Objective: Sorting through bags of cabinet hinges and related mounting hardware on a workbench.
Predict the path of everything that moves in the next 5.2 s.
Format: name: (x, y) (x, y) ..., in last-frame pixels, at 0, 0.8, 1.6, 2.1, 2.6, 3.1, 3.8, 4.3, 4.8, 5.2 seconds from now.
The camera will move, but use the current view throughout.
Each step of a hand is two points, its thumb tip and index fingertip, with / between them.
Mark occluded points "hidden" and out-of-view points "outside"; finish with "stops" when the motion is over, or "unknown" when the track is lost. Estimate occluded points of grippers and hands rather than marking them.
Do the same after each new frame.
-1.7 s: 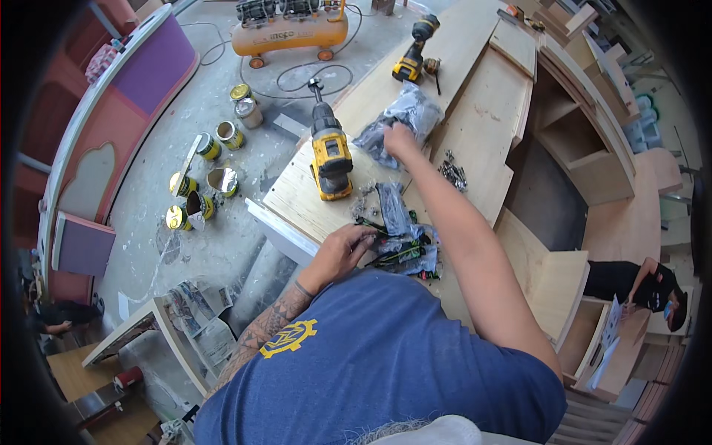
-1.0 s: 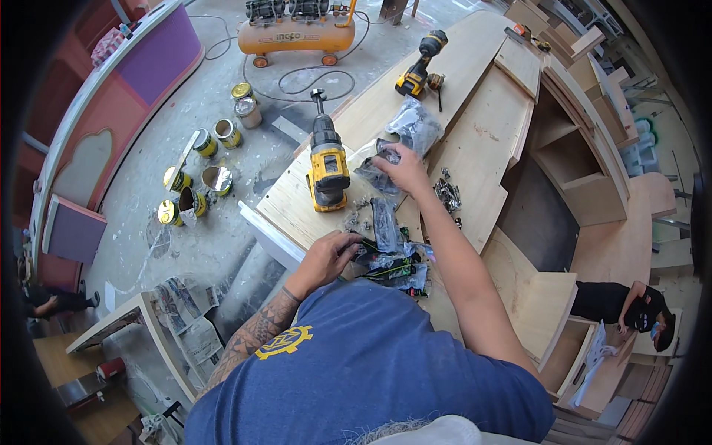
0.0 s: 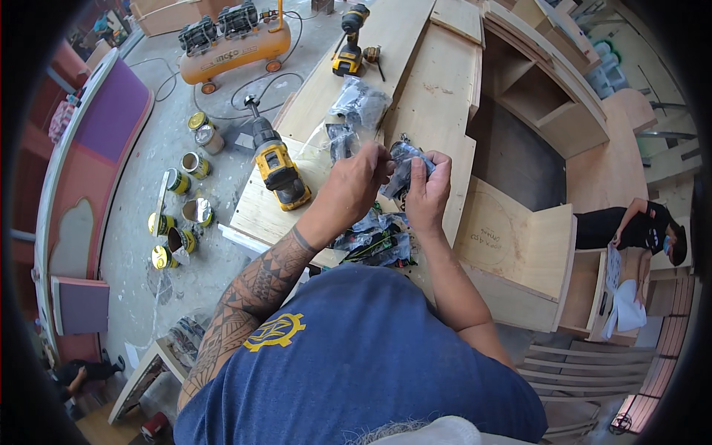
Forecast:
small plastic hinge packet: (406, 169) (410, 224) (418, 218) (408, 216) (407, 202) (406, 189) (408, 194) (399, 221) (400, 227) (426, 225)
shiny metal cabinet hinges: hidden hidden hidden hidden hidden hidden hidden (385, 186) (386, 179) (402, 184)
left hand: (388, 162)/(380, 157) (385, 168)/(378, 162) (425, 192)/(417, 198) (409, 185)/(403, 192) (406, 174)/(401, 179) (409, 162)/(397, 176) (402, 162)/(391, 167) (396, 187)/(392, 189) (367, 165)/(366, 162) (374, 173)/(376, 167)
right hand: (417, 156)/(424, 154) (420, 209)/(422, 208) (443, 189)/(438, 189) (426, 175)/(419, 179) (415, 185)/(408, 182) (410, 182)/(413, 179) (425, 184)/(425, 188) (414, 184)/(407, 183) (429, 185)/(415, 184) (432, 183)/(434, 182)

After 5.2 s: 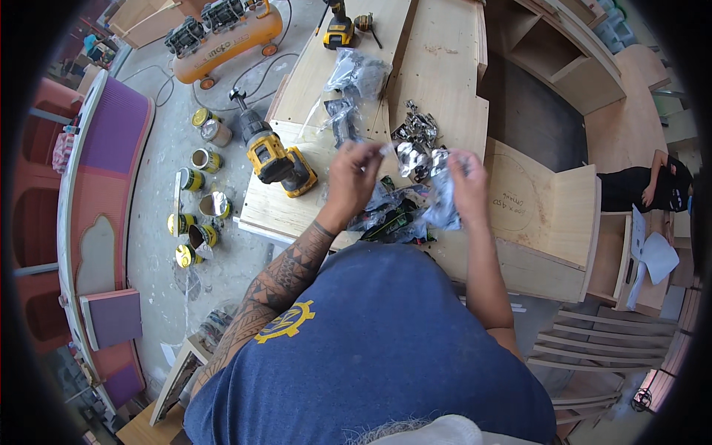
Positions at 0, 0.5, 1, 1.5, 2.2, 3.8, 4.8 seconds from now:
small plastic hinge packet: (442, 200) (463, 220) (362, 193) (348, 198) (349, 201) (350, 215) (350, 215)
small plastic hinge packet: (343, 120) (343, 120) (343, 120) (354, 126) (355, 136) (410, 161) (466, 178)
left hand: (380, 151)/(381, 144) (336, 174)/(334, 168) (363, 184)/(355, 184) (339, 195)/(326, 188) (346, 208)/(333, 194) (406, 155)/(394, 152) (400, 181)/(388, 186)
right hand: (445, 154)/(448, 153) (468, 179)/(479, 183) (373, 160)/(372, 158) (344, 104)/(347, 99) (338, 128)/(354, 115) (418, 146)/(419, 144) (501, 151)/(492, 150)

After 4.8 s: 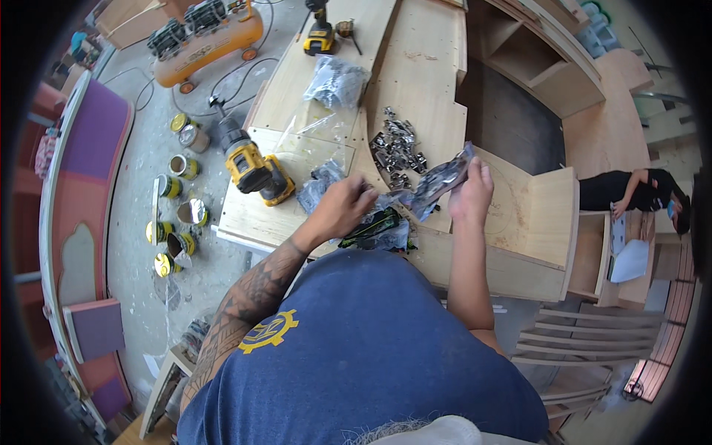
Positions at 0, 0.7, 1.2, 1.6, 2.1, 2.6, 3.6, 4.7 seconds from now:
small plastic hinge packet: (441, 182) (397, 193) (389, 151) (410, 161) (411, 164) (415, 161) (415, 139) (333, 181)
shiny metal cabinet hinges: hidden hidden (358, 148) (333, 142) (336, 156) (355, 165) (402, 154) hidden
left hand: (375, 188)/(363, 193) (392, 178)/(380, 176) (336, 142)/(343, 146) (308, 132)/(314, 136) (314, 149)/(317, 154) (326, 153)/(331, 155) (324, 153)/(320, 153) (346, 201)/(341, 185)
right hand: (475, 154)/(466, 154) (411, 159)/(407, 160) (394, 163)/(382, 158) (413, 175)/(406, 176) (404, 181)/(398, 169) (405, 178)/(398, 169) (412, 147)/(415, 147) (313, 117)/(314, 115)

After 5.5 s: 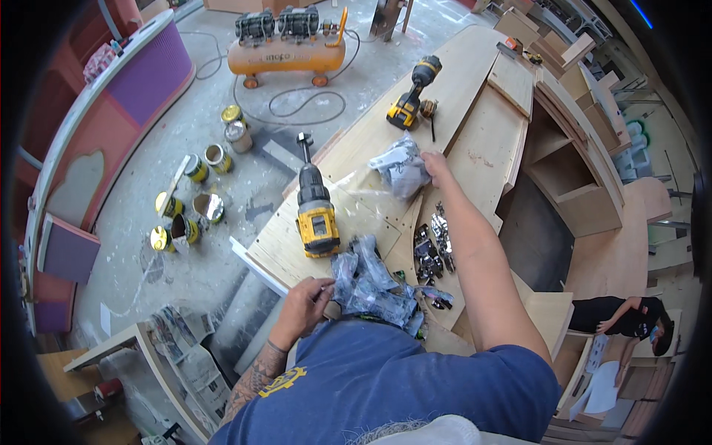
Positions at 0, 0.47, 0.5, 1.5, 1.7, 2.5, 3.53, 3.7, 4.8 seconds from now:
large clear bag of hinge packets: (402, 168) (380, 172) (380, 174) (410, 162) (400, 162) (403, 163) (410, 167) stops
small plastic hinge packet: hidden hidden hidden hidden hidden (394, 159) (428, 265) (437, 282) (428, 290)
left hand: (329, 290)/(331, 281) (331, 285)/(332, 277) (332, 284)/(333, 276) (341, 289)/(343, 280) (340, 292)/(341, 283) (348, 289)/(349, 280) (418, 252)/(419, 248) (430, 277)/(437, 271) (432, 276)/(428, 269)
right hand: (411, 150)/(415, 154) (416, 126)/(418, 128) (417, 125)/(419, 127) (444, 137)/(446, 136) (414, 150)/(425, 130) (397, 168)/(400, 151) (427, 283)/(443, 275) (444, 281)/(451, 270) (446, 270)/(448, 269)

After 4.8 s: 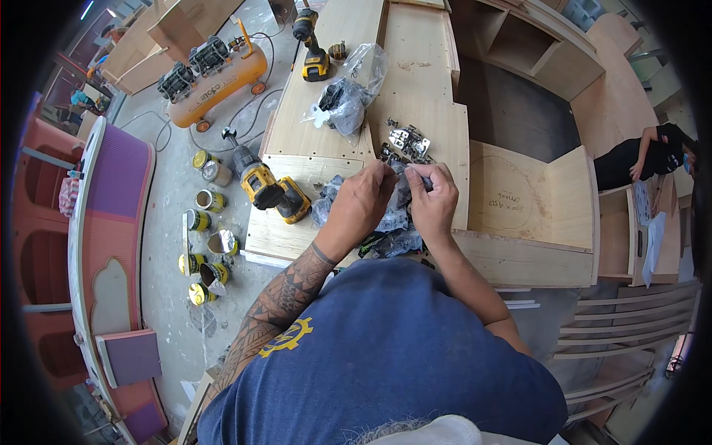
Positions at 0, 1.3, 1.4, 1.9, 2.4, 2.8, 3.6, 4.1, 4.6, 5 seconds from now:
small plastic hinge packet: (400, 195) (424, 195) (421, 194) (411, 195) (431, 170) (410, 174) (405, 170) (392, 167) (413, 144) (410, 142)
shiny metal cabinet hinges: hidden hidden hidden hidden hidden (397, 168) (385, 162) (353, 158) (361, 155) (391, 160)
left hand: (396, 179)/(389, 174) (405, 156)/(402, 157) (414, 165)/(408, 168) (408, 171)/(402, 172) (379, 169)/(379, 161) (401, 161)/(402, 163) (373, 158)/(374, 163) (333, 151)/(340, 155) (328, 143)/(334, 147) (368, 156)/(367, 147)
right hand: (410, 167)/(414, 166) (444, 160)/(440, 164) (438, 161)/(435, 165) (419, 138)/(414, 144) (447, 127)/(443, 135) (419, 135)/(420, 142) (419, 142)/(408, 153) (416, 155)/(417, 165) (420, 150)/(406, 150) (410, 156)/(419, 142)

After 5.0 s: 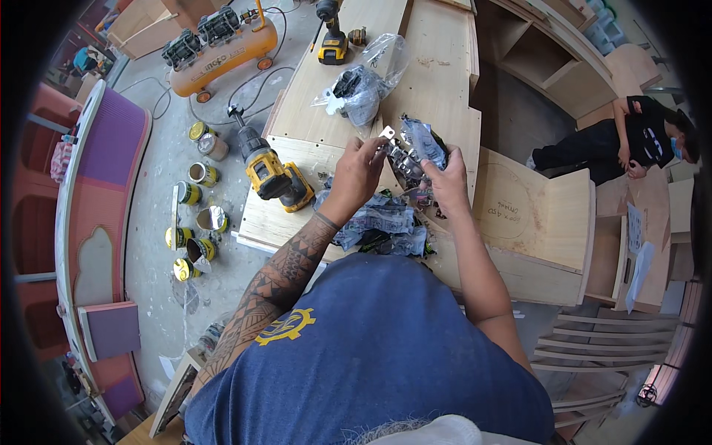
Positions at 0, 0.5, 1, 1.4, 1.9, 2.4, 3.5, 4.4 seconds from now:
small plastic hinge packet: (425, 142) (427, 131) (370, 186) (352, 172) (354, 172) hidden (355, 175) (355, 175)
small plastic hinge packet: hidden hidden hidden (353, 86) (363, 65) (387, 149) (415, 181) (447, 184)
left hand: (381, 151)/(381, 141) (338, 149)/(335, 146) (356, 162)/(351, 146) (366, 190)/(364, 177) (361, 188)/(355, 173) (369, 117)/(366, 117) (402, 177)/(399, 164) (435, 173)/(427, 163)
right hand: (423, 156)/(434, 143) (429, 137)/(438, 129) (374, 166)/(379, 155) (370, 88)/(369, 86) (371, 68)/(376, 63) (401, 147)/(400, 143) (421, 166)/(421, 162) (448, 179)/(452, 174)

